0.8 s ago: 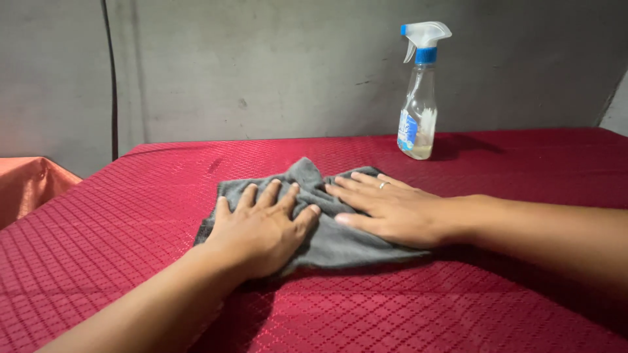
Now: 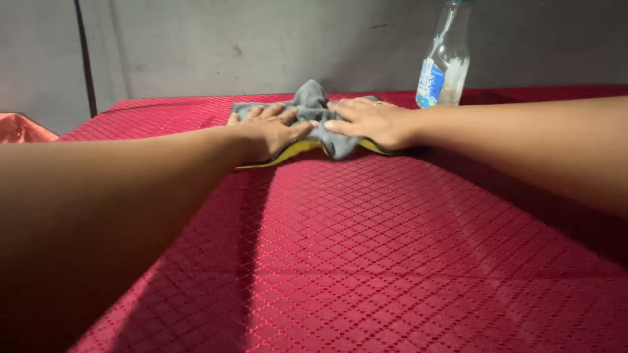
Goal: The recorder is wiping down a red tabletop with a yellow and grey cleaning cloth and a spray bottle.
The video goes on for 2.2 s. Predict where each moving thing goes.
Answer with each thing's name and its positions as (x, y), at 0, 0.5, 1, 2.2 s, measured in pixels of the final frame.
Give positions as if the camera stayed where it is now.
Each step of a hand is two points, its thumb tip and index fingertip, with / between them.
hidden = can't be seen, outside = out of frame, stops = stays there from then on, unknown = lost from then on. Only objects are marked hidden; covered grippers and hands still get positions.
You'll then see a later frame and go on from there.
grey and yellow cleaning cloth: (314, 123) (318, 150) (341, 193) (297, 160)
left hand: (303, 144)/(318, 126) (316, 147)/(289, 130) (329, 194)/(326, 163) (299, 155)/(266, 140)
right hand: (338, 133)/(327, 111) (347, 161)/(349, 129) (371, 191)/(354, 162) (328, 168)/(322, 143)

